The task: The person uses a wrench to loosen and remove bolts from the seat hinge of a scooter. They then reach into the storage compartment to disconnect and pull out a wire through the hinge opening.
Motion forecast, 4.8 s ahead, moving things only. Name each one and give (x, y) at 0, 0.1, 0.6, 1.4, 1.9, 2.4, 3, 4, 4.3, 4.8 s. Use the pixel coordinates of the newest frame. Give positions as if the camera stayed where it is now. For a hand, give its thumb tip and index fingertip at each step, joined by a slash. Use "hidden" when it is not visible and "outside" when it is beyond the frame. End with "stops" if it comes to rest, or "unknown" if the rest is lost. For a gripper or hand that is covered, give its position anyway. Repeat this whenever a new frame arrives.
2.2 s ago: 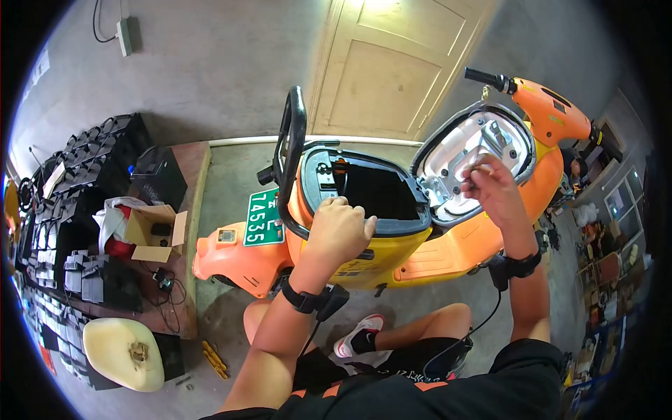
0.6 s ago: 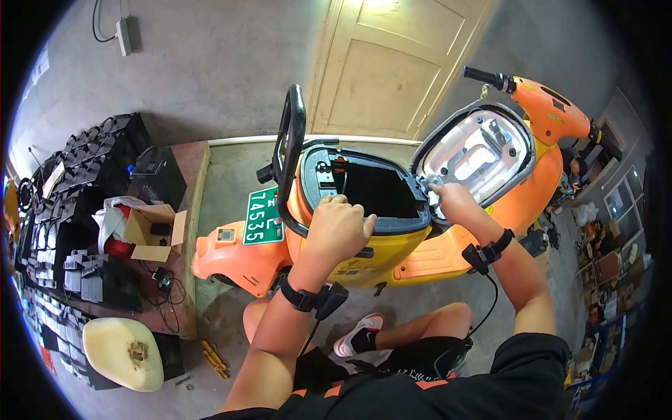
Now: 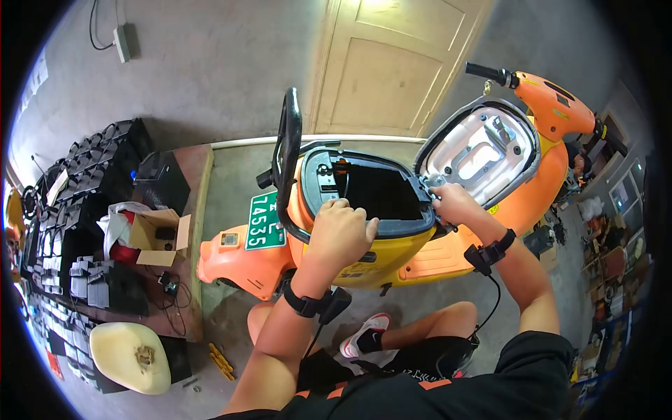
small metal wrench: (434, 194) (430, 195) (411, 186) (439, 179) (437, 195) (434, 198) (396, 164) (422, 149) (443, 190) (442, 193)
right hand: (438, 203)/(432, 198) (431, 199)/(429, 203) (413, 178)/(409, 179) (445, 185)/(438, 171) (445, 203)/(434, 188) (435, 201)/(429, 187) (401, 162)/(400, 162) (415, 158)/(411, 129) (445, 195)/(437, 187) (446, 197)/(437, 186)

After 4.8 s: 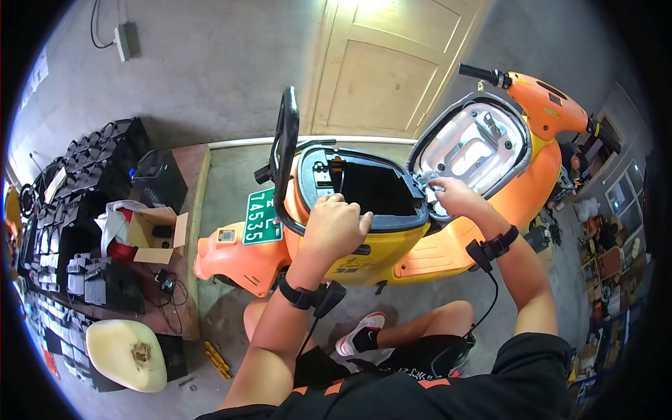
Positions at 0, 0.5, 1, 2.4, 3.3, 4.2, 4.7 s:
small metal wrench: (435, 189) (433, 198) (415, 193) (434, 193) (430, 198) (412, 155) (430, 189)
right hand: (439, 193)/(430, 183) (442, 201)/(430, 189) (414, 194)/(411, 191) (436, 193)/(434, 197) (432, 197)/(422, 187) (421, 144)/(416, 146) (433, 191)/(428, 182)

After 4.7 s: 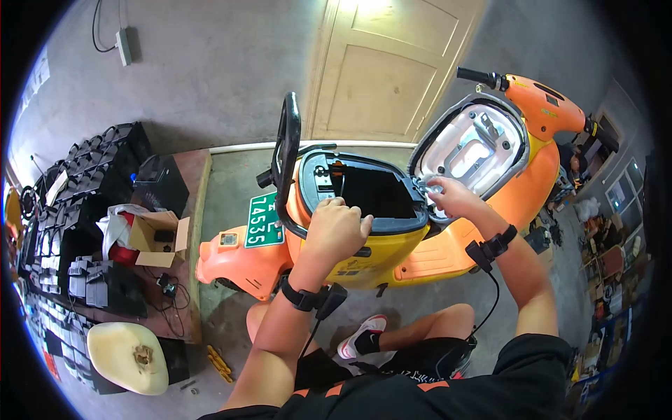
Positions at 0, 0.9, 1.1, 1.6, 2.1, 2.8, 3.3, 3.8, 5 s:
small metal wrench: (429, 191) (426, 197) (427, 198) (394, 165) (407, 179) (432, 194) (433, 203) (431, 201) (426, 207)
right hand: (433, 193)/(428, 185) (427, 197)/(425, 203) (428, 199)/(422, 197) (397, 164)/(393, 166) (409, 169)/(400, 164) (438, 200)/(429, 189) (441, 204)/(429, 193) (440, 207)/(425, 194) (428, 206)/(421, 204)

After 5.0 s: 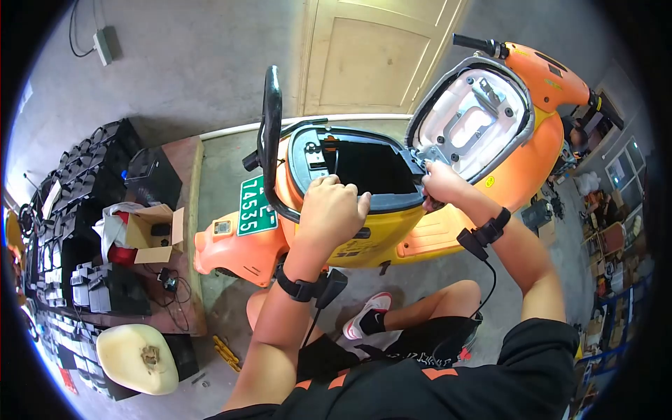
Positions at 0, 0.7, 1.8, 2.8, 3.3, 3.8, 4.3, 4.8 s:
small metal wrench: (426, 181) (442, 160) (428, 175) (420, 128) (435, 169) (429, 172) (393, 145) (421, 134)
right hand: (429, 180)/(421, 177) (448, 166)/(439, 159) (430, 176)/(427, 178) (416, 116)/(404, 120) (440, 171)/(433, 166) (432, 179)/(432, 181) (397, 147)/(392, 149) (429, 117)/(416, 122)

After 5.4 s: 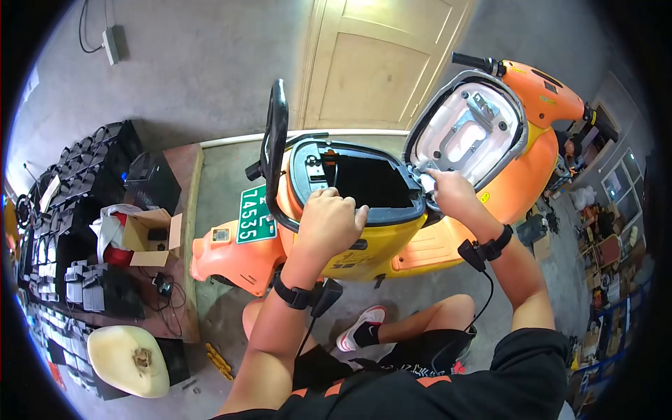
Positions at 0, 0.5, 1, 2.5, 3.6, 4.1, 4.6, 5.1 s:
small metal wrench: (432, 182) (426, 189) (392, 162) (426, 185) (395, 153) (430, 157) (426, 186) (426, 188)
right hand: (437, 186)/(428, 172) (433, 192)/(428, 184) (398, 163)/(394, 165) (429, 193)/(424, 184) (402, 147)/(397, 152) (433, 172)/(418, 151) (431, 202)/(433, 186) (433, 201)/(432, 195)

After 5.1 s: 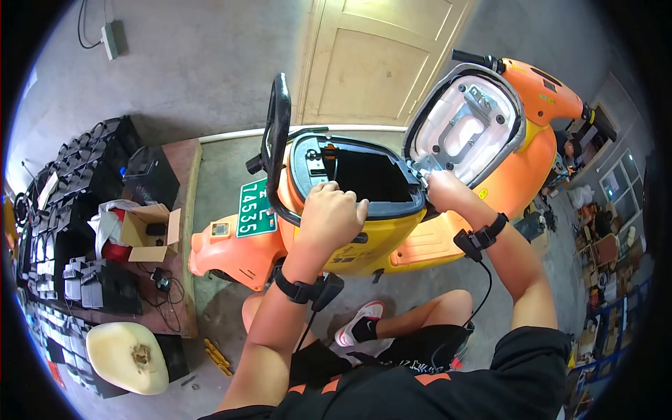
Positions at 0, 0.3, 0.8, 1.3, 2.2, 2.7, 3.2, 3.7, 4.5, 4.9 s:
small metal wrench: (424, 182) (415, 183) (396, 161) (402, 159) (429, 183) (425, 185) (424, 183) (426, 183) (423, 179) (426, 191)
right hand: (432, 195)/(431, 189) (412, 184)/(418, 192) (391, 152)/(387, 152) (407, 147)/(403, 148) (435, 185)/(422, 174) (429, 190)/(424, 181) (430, 187)/(424, 180) (436, 189)/(424, 179) (434, 196)/(428, 182) (429, 203)/(427, 182)

